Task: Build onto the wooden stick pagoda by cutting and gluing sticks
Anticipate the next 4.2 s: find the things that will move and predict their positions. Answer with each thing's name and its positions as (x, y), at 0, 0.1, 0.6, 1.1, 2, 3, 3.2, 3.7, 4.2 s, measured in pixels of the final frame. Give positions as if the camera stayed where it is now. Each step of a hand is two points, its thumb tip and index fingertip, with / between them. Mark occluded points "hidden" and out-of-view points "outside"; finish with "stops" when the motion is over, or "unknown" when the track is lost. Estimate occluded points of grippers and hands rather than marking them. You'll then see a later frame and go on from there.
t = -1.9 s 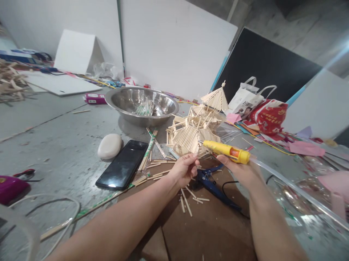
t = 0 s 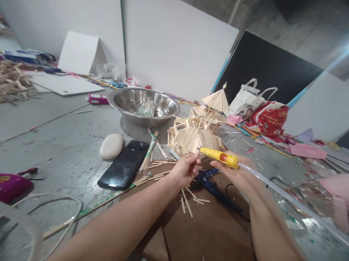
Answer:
yellow hot glue gun: (221, 157) (220, 157) (219, 157) (223, 156) (231, 153) (265, 145) (268, 148) (231, 160) (230, 170)
short wooden stick: (198, 153) (198, 153) (198, 153) (199, 153) (201, 155) (174, 130) (173, 131) hidden hidden
left hand: (200, 155)/(196, 158) (200, 154)/(196, 159) (200, 154)/(196, 159) (200, 154)/(196, 159) (199, 159)/(199, 158) (169, 140)/(172, 134) (171, 138)/(170, 133) (161, 168)/(160, 167) (162, 174)/(161, 174)

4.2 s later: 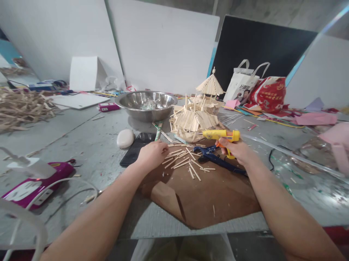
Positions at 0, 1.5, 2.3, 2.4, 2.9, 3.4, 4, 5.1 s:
yellow hot glue gun: (224, 136) (223, 133) (223, 134) (223, 134) (230, 131) (230, 131) (228, 131) (227, 132)
short wooden stick: hidden hidden hidden hidden (195, 136) (174, 123) stops
left hand: (168, 152)/(167, 153) (210, 168)/(207, 167) (205, 171)/(203, 170) (204, 173)/(203, 171) (190, 141)/(191, 142) (173, 124)/(172, 124) (174, 122)/(174, 123) (174, 122)/(175, 122)
right hand: (219, 139)/(219, 142) (218, 137)/(217, 142) (218, 138)/(216, 143) (218, 138)/(216, 143) (224, 134)/(222, 138) (224, 134)/(222, 137) (222, 134)/(221, 138) (221, 136)/(220, 139)

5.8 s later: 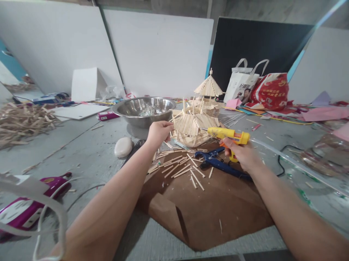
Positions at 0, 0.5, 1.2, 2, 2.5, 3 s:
yellow hot glue gun: (230, 135) (230, 135) (215, 115) (192, 122) stops
left hand: (174, 127)/(174, 127) (176, 127)/(175, 127) (172, 129)/(170, 135) stops
right hand: (225, 139)/(222, 141) (224, 140)/(222, 143) (207, 122)/(209, 127) (186, 129)/(191, 126) stops

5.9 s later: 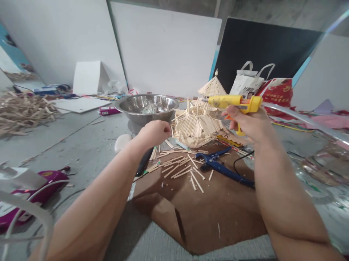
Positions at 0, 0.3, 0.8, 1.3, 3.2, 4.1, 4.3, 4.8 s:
yellow hot glue gun: (237, 104) (239, 105) (237, 113) (248, 108) (250, 127) (244, 143) stops
left hand: (169, 135)/(170, 136) (162, 146)/(163, 148) (177, 151)/(175, 153) unknown
right hand: (228, 109)/(226, 112) (231, 110)/(229, 113) (236, 115)/(234, 120) (250, 107)/(243, 115) (247, 123)/(250, 130) (243, 116)/(239, 116) (222, 136)/(217, 133) (202, 162)/(201, 162)

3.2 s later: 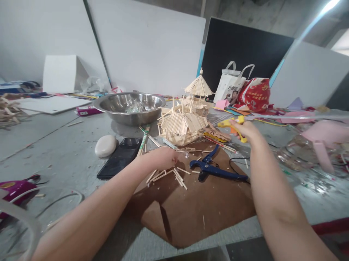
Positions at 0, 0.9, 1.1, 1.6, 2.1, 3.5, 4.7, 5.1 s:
yellow hot glue gun: (232, 124) (226, 140) stops
blue cutting pliers: (209, 167) (209, 167) (209, 167) (209, 167) (209, 167) (209, 167) (207, 167) (204, 157)
short wooden stick: hidden hidden hidden hidden hidden (179, 160) (173, 153) (172, 150)
left hand: (172, 160)/(173, 166) (142, 153)/(139, 155) (149, 156)/(147, 156) (150, 161)/(150, 163) (153, 159)/(153, 162) (173, 164)/(177, 162) (170, 157)/(169, 160) (168, 155)/(167, 160)
right hand: (229, 120)/(232, 127) (222, 114)/(220, 114) (202, 134)/(199, 131) (188, 160)/(187, 160) (187, 160)/(188, 160) (184, 161)/(182, 160) (216, 174)/(215, 172) (211, 165)/(206, 161)

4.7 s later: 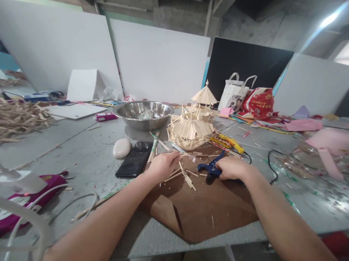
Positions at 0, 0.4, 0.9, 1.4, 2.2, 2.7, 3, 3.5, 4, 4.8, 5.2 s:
blue cutting pliers: (215, 170) (211, 160) (207, 144) (209, 150) (204, 151) (205, 151) (205, 151) (203, 154) (200, 164) stops
short wooden stick: (183, 155) (182, 152) (180, 148) (179, 147) (183, 146) hidden hidden hidden hidden hidden hidden
chopsticks in green-printed wrapper: (109, 196) (109, 196) (109, 196) (109, 196) (109, 196) (109, 196) (109, 196) (109, 196) (109, 196) (109, 196) (132, 186)
left hand: (180, 159)/(179, 162) (179, 156)/(177, 162) (179, 152)/(180, 159) (181, 151)/(181, 160) (181, 151)/(183, 155) (178, 161)/(182, 159) (151, 149)/(150, 151) (155, 160)/(151, 161) (151, 169)/(150, 170) stops
right hand: (223, 177)/(222, 174) (219, 168)/(213, 164) (206, 154)/(205, 154) (202, 167)/(189, 162) (202, 159)/(201, 154) (203, 157)/(203, 150) (204, 157)/(203, 150) (203, 160)/(202, 152) (198, 172)/(203, 161) (196, 173)/(199, 158) (195, 168)/(198, 157)

